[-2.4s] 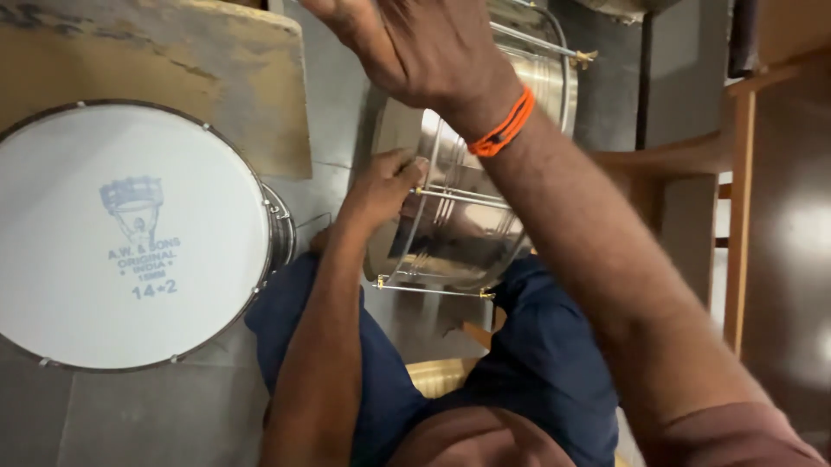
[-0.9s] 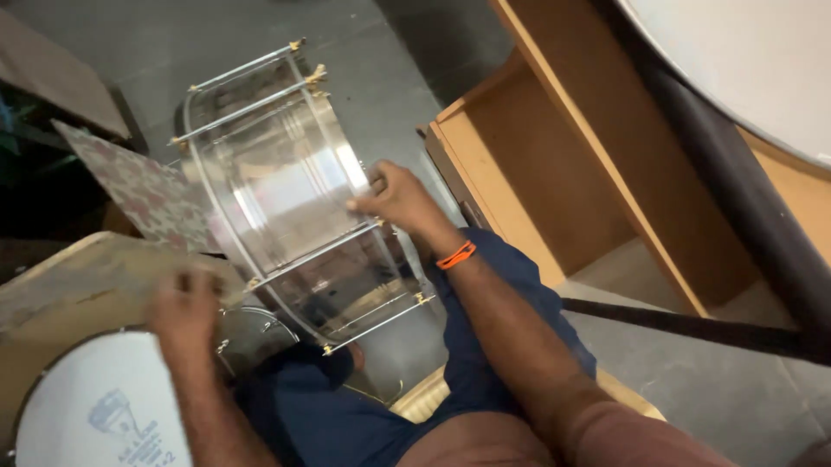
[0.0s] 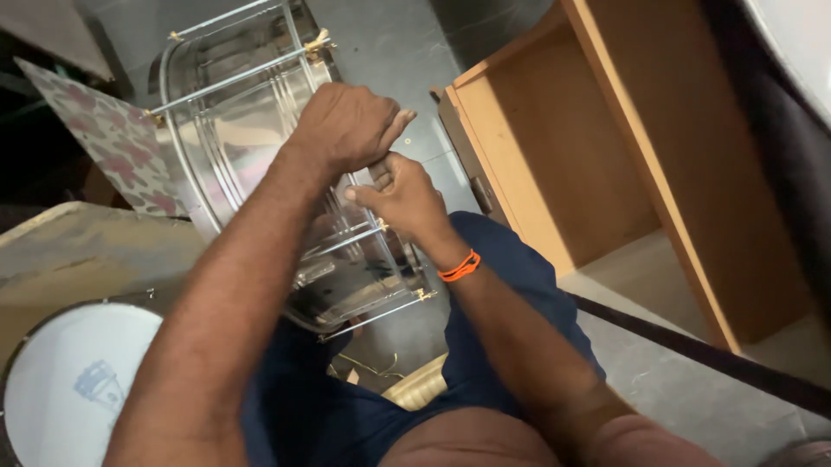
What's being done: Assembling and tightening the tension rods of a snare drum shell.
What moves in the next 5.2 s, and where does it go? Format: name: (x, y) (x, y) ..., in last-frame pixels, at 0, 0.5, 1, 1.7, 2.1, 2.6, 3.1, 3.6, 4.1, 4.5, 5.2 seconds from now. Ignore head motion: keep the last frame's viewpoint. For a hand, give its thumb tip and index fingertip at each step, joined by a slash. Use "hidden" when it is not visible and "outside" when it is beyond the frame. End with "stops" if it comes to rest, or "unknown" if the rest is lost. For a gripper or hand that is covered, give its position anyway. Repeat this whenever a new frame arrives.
steel snare drum shell with tension rods: (292, 169) (290, 169) (287, 172) (291, 204) (287, 216) (281, 222) (278, 225) (280, 229) (298, 245) (303, 229) (303, 257)
left hand: (410, 118)/(377, 129) (412, 116)/(385, 124) (177, 128)/(184, 126) (192, 268)/(203, 274) (186, 276)/(214, 278) (207, 258)/(220, 249) (207, 259)/(219, 250) (241, 247)/(236, 238) (247, 239)/(240, 229) (267, 245)/(255, 231) (277, 287)/(272, 271)
right hand: (349, 193)/(370, 179) (353, 193)/(367, 178) (347, 190)/(371, 185) (309, 170)/(357, 182) (312, 183)/(359, 184) (327, 184)/(353, 193) (333, 187)/(353, 188) (241, 268)/(256, 204) (181, 270)/(184, 217) (261, 194)/(292, 218) (226, 146)/(243, 109)

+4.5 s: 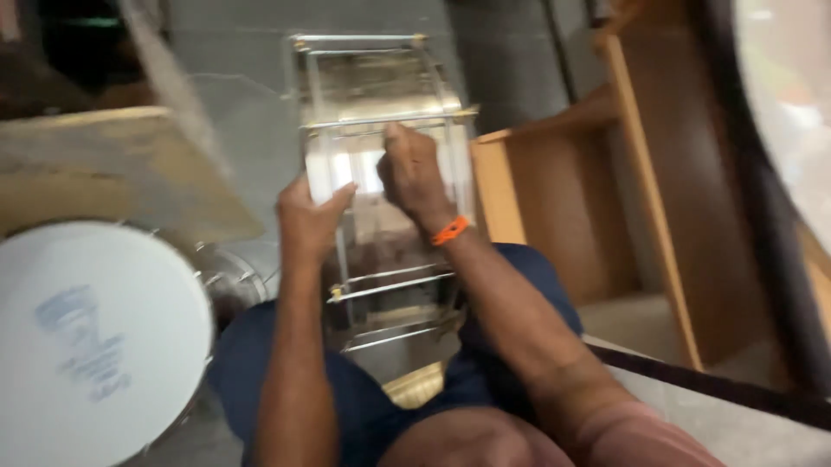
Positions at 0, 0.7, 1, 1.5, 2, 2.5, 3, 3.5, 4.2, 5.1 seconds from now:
steel snare drum shell with tension rods: (386, 192) (381, 214) (390, 226) (395, 207) (382, 204) (381, 192) stops
left hand: (353, 196)/(341, 184) (351, 234)/(344, 222) (359, 243)/(348, 232) (356, 239)/(342, 228) (343, 238)/(329, 225) (346, 225)/(327, 218) (337, 216)/(336, 209) (318, 183)/(330, 197) (313, 178)/(324, 192) (315, 172)/(316, 202)
right hand: (392, 143)/(396, 174) (367, 102)/(382, 82) (342, 44)/(365, 27) (340, 91)/(354, 59) (397, 96)/(413, 62) (336, 139)/(352, 96) (402, 156)/(406, 151) (371, 240)/(381, 230) (436, 197)/(435, 187) (471, 213)/(480, 236)

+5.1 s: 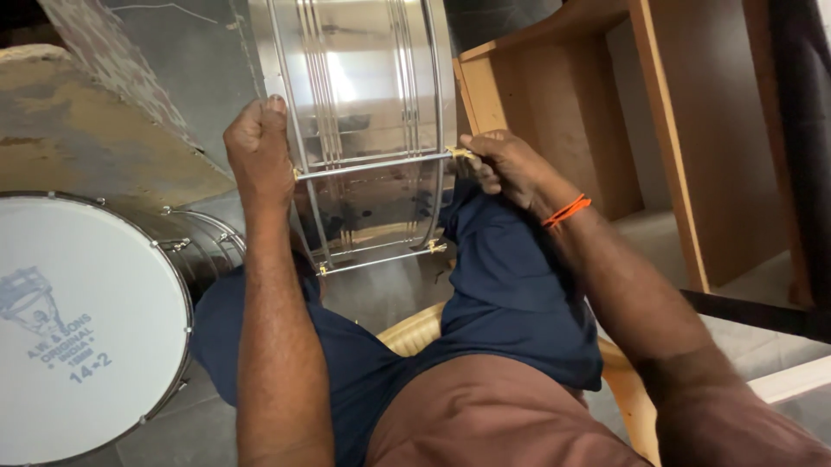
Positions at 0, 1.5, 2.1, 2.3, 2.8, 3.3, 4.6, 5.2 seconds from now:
steel snare drum shell with tension rods: (364, 117) (372, 125) (355, 76) (346, 74) (355, 94) (357, 92) (357, 106) (349, 109)
left hand: (278, 96)/(286, 134) (296, 182)/(293, 202) (239, 60)/(253, 83) (278, 86)/(275, 93) (306, 96)/(291, 94) (318, 100)/(297, 104) (295, 93)/(286, 112) (296, 98)/(289, 115)
right hand: (467, 137)/(477, 163) (477, 35)/(458, 57) (442, 37)/(446, 60) (434, 66)/(435, 86) outside unknown

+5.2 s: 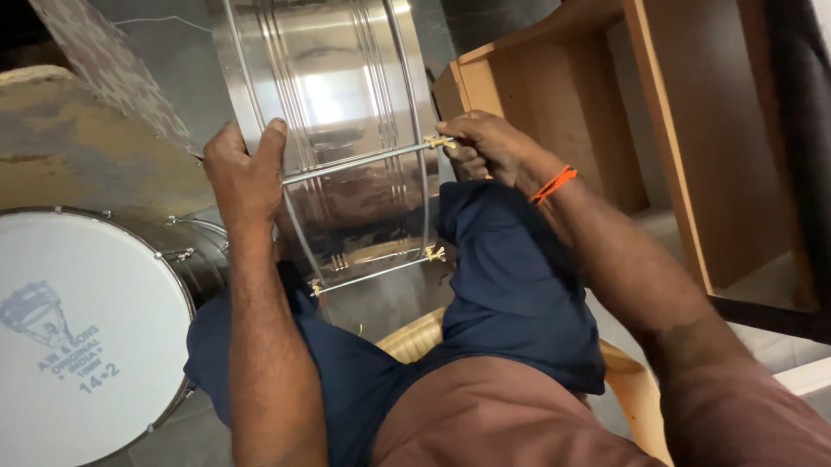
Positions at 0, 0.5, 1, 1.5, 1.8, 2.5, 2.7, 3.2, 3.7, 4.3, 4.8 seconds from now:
steel snare drum shell with tension rods: (331, 130) (333, 128) (334, 131) (310, 117) (296, 109) (350, 140) (349, 135) (329, 93) (333, 86) (341, 100) (334, 112)
left hand: (277, 123)/(272, 138) (274, 124)/(272, 140) (276, 124)/(273, 140) (236, 134)/(230, 147) (225, 132)/(223, 133) (301, 178)/(291, 188) (276, 120)/(255, 151) (268, 92)/(250, 104) (303, 180)/(292, 182) (282, 155)/(283, 173) (309, 150)/(288, 152)
right hand: (443, 124)/(461, 146) (445, 158)/(441, 128) (443, 145)/(468, 144) (480, 100)/(491, 89) (405, 142)/(414, 126) (399, 33)/(402, 46) (390, 42)/(388, 45) (390, 61)/(393, 55) (406, 161)/(416, 157) (419, 146)/(418, 139) (355, 33)/outside

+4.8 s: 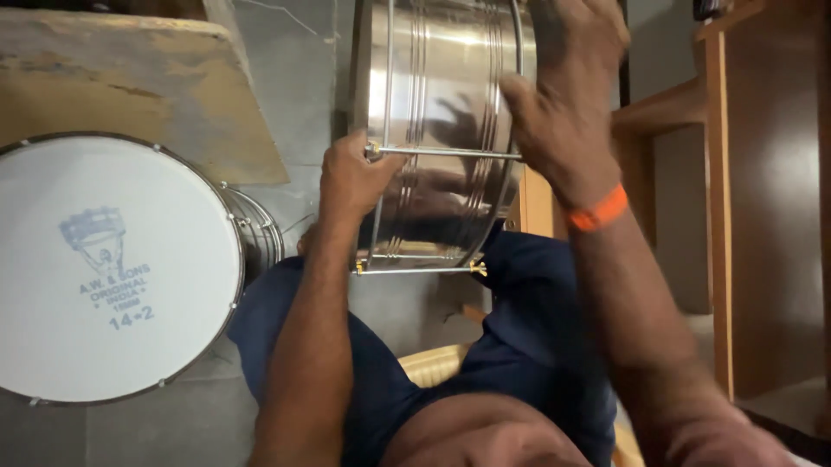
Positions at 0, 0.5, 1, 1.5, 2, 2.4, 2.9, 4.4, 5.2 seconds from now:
steel snare drum shell with tension rods: (439, 130) (427, 121) (439, 116) (433, 112) (441, 130) (440, 144) (444, 145) (440, 154) (440, 152)
left hand: (406, 155)/(383, 150) (401, 150)/(387, 139) (409, 148)/(389, 143) (409, 152)/(386, 145) (400, 160)/(385, 153) (374, 151)/(366, 153) (380, 129)/(382, 152) (379, 130)/(376, 156) (379, 133)/(375, 158)
right hand: (517, 74)/(552, 8) outside (428, 4)/outside (414, 11)/outside (428, 147)/(422, 94) (564, 151)/(560, 133) (544, 174)/(533, 202) (533, 180)/(539, 189) (535, 196)/(538, 177)

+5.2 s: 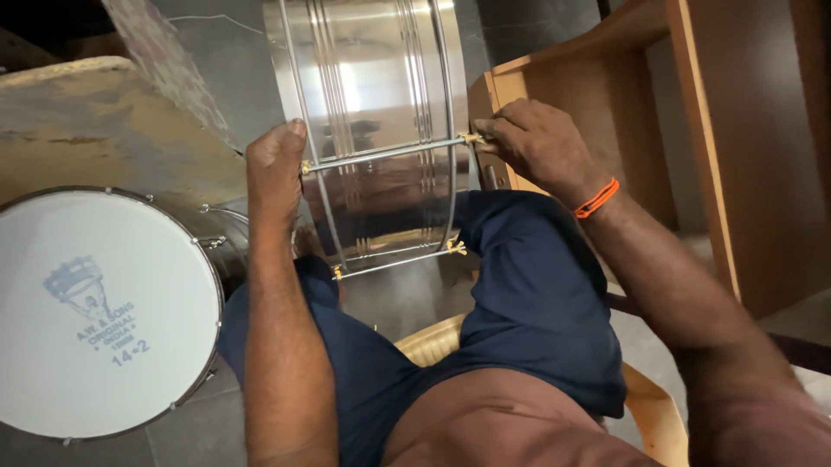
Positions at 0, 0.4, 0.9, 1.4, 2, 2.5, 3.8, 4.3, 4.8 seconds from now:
steel snare drum shell with tension rods: (373, 127) (372, 126) (371, 130) (381, 124) (377, 116) (374, 97) (364, 90) (367, 87) (358, 85)
left hand: (299, 126)/(308, 152) (300, 126)/(313, 143) (299, 129)/(311, 147) (308, 133)/(317, 149) (300, 130)/(299, 155) (310, 33)/(302, 41) (327, 140)/(297, 158) (345, 143)/(310, 166) (346, 143)/(312, 172)
right hand: (483, 148)/(480, 127) (476, 124)/(490, 153) (488, 118)/(484, 82) (394, 107)/(384, 82) (474, 41)/(453, 63) (429, 22)/(437, 37) (428, 157)/(451, 158) unknown

